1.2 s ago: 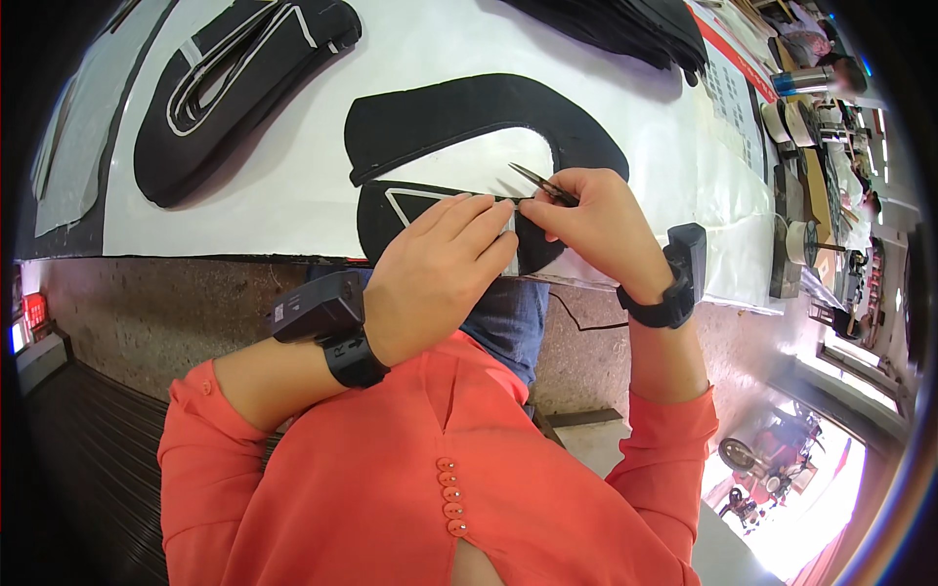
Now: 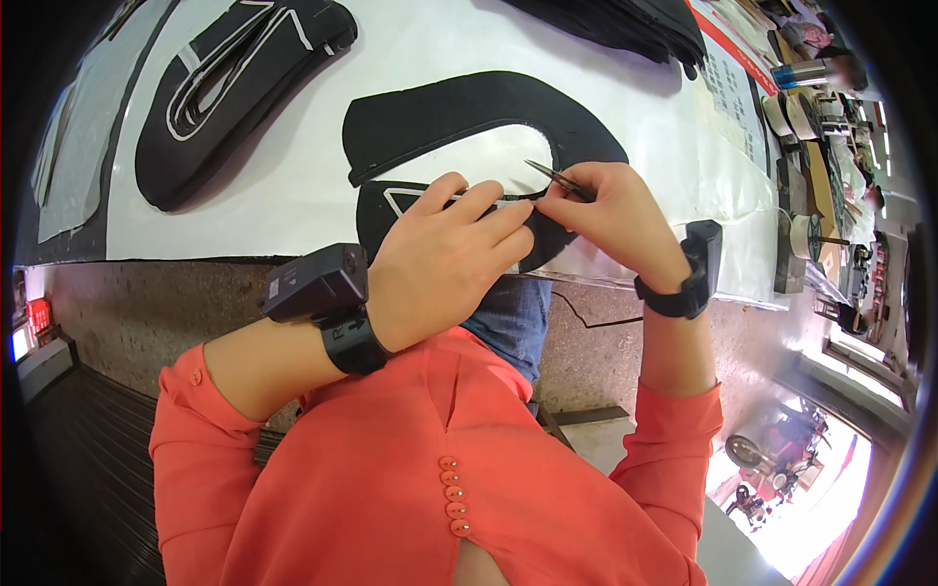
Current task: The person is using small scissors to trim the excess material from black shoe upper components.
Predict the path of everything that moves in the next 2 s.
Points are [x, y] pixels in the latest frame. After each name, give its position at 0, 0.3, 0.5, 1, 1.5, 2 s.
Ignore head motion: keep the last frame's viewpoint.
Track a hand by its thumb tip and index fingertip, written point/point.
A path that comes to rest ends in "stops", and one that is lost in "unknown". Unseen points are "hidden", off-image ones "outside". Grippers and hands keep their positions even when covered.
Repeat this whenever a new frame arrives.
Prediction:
small scissors: [563, 180] [568, 176] [571, 169] [558, 177] [544, 186] [543, 193]
black U-shaped shoe upper: [516, 98] [516, 97] [518, 97] [516, 104] [509, 112] [530, 121]
left hand: [493, 253]/[510, 239] [513, 256]/[528, 234] [521, 250]/[536, 230] [498, 253]/[524, 232] [493, 267]/[513, 247] [483, 268]/[498, 255]
right hand: [548, 203]/[560, 208] [558, 201]/[566, 200] [563, 194]/[570, 191] [551, 203]/[562, 204] [539, 212]/[549, 208] [536, 219]/[548, 214]

